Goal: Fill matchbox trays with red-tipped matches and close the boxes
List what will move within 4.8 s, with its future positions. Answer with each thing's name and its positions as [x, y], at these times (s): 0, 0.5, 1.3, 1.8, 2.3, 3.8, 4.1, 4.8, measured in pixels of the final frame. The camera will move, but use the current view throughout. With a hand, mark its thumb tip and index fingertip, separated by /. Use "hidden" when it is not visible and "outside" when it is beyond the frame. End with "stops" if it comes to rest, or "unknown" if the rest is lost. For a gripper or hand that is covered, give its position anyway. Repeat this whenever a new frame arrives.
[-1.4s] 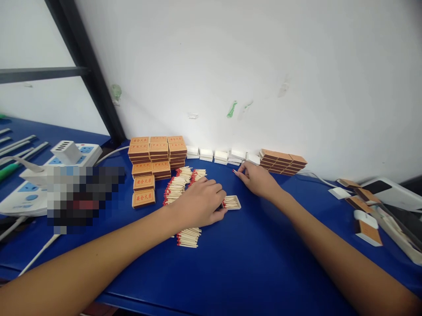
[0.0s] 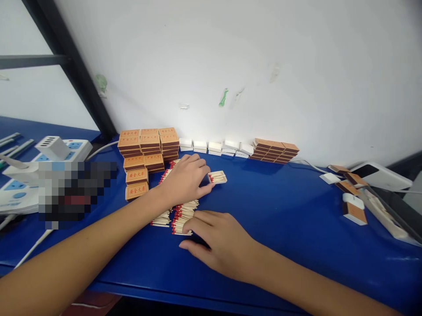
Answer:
white matchbox tray: [218, 177] [218, 179] [224, 189] [223, 186] stops
small bunch of red-tipped matches: [181, 233] [180, 237] [224, 184] [223, 186] hidden hidden hidden hidden
small bunch of red-tipped matches: hidden hidden hidden hidden [182, 228] [220, 186] hidden hidden
left hand: [214, 183]/[208, 176] [214, 185]/[208, 178] [220, 195]/[215, 187] [219, 192]/[215, 184] [216, 190]/[211, 183] stops
right hand: [183, 243]/[187, 235] [181, 237]/[191, 234] [231, 183]/[232, 185] [231, 188]/[231, 189] [191, 231]/[193, 228] [226, 185]/[226, 186] [206, 209]/[206, 209] [198, 222]/[202, 223]

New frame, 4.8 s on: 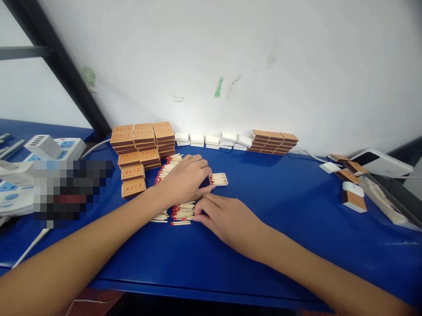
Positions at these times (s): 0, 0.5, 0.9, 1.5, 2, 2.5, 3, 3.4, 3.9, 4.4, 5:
small bunch of red-tipped matches: [188, 218] [220, 178] [221, 181] hidden hidden hidden hidden hidden hidden hidden hidden
small bunch of red-tipped matches: [181, 223] [181, 223] [181, 223] [178, 226] [178, 226] [218, 187] [221, 182] [221, 184] hidden hidden hidden
right hand: [196, 216]/[200, 217] [230, 178]/[230, 181] [227, 180]/[227, 183] [182, 227]/[190, 226] [182, 225]/[188, 224] [215, 191]/[216, 190] [226, 179]/[225, 180] [223, 183]/[225, 183] [224, 185]/[216, 188] [232, 183]/[220, 185] [261, 151]/[255, 147]

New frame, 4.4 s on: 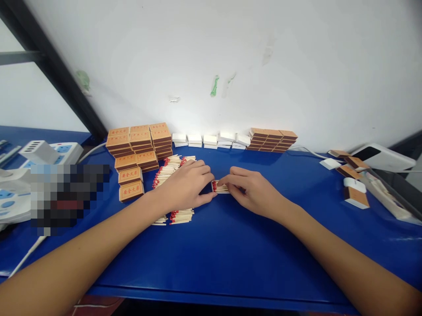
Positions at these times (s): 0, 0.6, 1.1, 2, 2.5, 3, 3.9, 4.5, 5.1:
white matchbox tray: [220, 186] [219, 185] [219, 184] [215, 159] [218, 162] [220, 163] hidden hidden hidden
orange matchbox sleeve: [289, 134] [289, 134] [290, 132] [234, 155] [236, 157] [237, 156] [228, 162] [225, 174] [180, 153]
left hand: [217, 192]/[211, 184] [216, 191]/[212, 183] [214, 189]/[212, 181] [211, 168]/[206, 160] [215, 173]/[212, 162] [216, 174]/[217, 161] [221, 177]/[221, 153] [226, 191]/[221, 169] [175, 163]/[175, 147]
right hand: [231, 183]/[219, 186] [259, 150]/[254, 146] [289, 130]/[294, 138] [243, 152]/[238, 164] [245, 152]/[240, 146] [249, 152]/[235, 145] [237, 169]/[228, 147] [230, 177]/[218, 157] [236, 170]/[227, 154]

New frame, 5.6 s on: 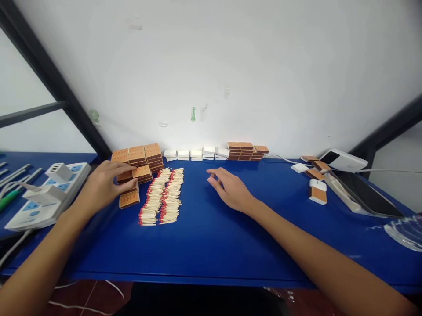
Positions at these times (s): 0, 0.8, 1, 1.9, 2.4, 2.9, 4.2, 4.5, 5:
white matchbox tray: [223, 151] [223, 151] [223, 151] [223, 152] [206, 176] [196, 187] [193, 173] stops
small bunch of red-tipped matches: hidden hidden hidden hidden hidden [169, 221] [170, 224] [176, 225] [197, 204]
orange matchbox sleeve: hidden hidden [234, 144] [234, 144] [234, 161] [239, 174] stops
left hand: [137, 178]/[135, 169] [143, 173]/[142, 171] [143, 173]/[143, 170] [193, 176]/[191, 175] [190, 181]/[189, 172] [193, 193]/[190, 185] [190, 180]/[186, 171] stops
right hand: [211, 179]/[207, 173] [210, 180]/[207, 180] [210, 180]/[207, 181] [227, 159]/[225, 159] [210, 180]/[210, 182] [200, 192]/[200, 194] [174, 224]/[178, 222] [181, 224]/[184, 223] [201, 202]/[205, 203]

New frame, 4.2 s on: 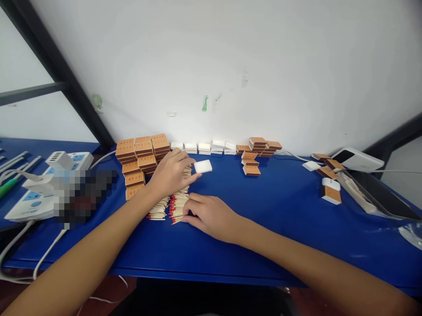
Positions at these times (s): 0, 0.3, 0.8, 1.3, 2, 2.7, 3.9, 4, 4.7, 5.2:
white matchbox tray: [203, 167] [204, 168] [204, 168] [206, 174] [208, 176] [209, 178] [206, 174] [206, 175] [207, 180] [206, 180]
small bunch of red-tipped matches: [179, 219] [184, 220] [206, 199] [218, 185] [220, 196] [219, 197] [217, 185] [216, 186] [221, 184] [222, 184]
left hand: [200, 174]/[195, 164] [201, 175]/[196, 166] [201, 175]/[197, 166] [203, 181]/[199, 173] [204, 184]/[201, 175] [204, 185]/[201, 177] [203, 181]/[198, 173] [202, 181]/[197, 173] [203, 186]/[199, 178] [203, 187]/[199, 179]
right hand: [183, 219]/[187, 217] [191, 219]/[193, 218] [211, 197]/[214, 198] [225, 183]/[226, 187] [224, 192]/[227, 197] [222, 196]/[225, 199] [223, 183]/[224, 184] [222, 185]/[223, 187] [226, 183]/[228, 185] [231, 180]/[233, 184]

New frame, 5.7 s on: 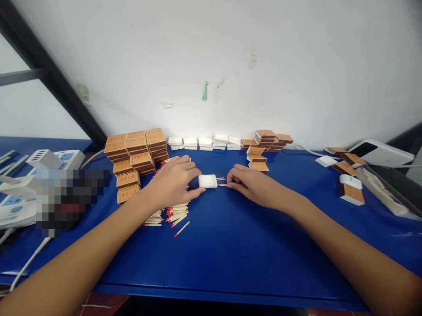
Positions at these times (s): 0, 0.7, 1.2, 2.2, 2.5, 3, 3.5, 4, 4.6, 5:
white matchbox tray: [208, 181] [208, 177] [206, 177] [212, 180] [213, 183] [214, 185] [215, 188] [215, 188] [211, 177] [210, 177]
small bunch of red-tipped matches: [222, 184] [221, 178] [220, 180] [213, 184] [214, 187] [214, 188] [215, 191] [215, 191] [210, 180] [210, 180]
left hand: [204, 188]/[199, 179] [206, 184]/[201, 175] [203, 183]/[197, 175] [212, 190]/[206, 179] [214, 193]/[208, 182] [214, 193]/[209, 182] [215, 197]/[212, 186] [214, 196]/[212, 184] [209, 184]/[204, 174] [208, 184]/[203, 173]
right hand: [229, 183]/[231, 186] [228, 175]/[225, 177] [226, 178]/[228, 180] [222, 182]/[223, 183] [221, 184]/[223, 186] [222, 186]/[223, 189] [219, 191]/[220, 192] [221, 190]/[225, 192] [187, 228]/[186, 223] [186, 227]/[185, 222]

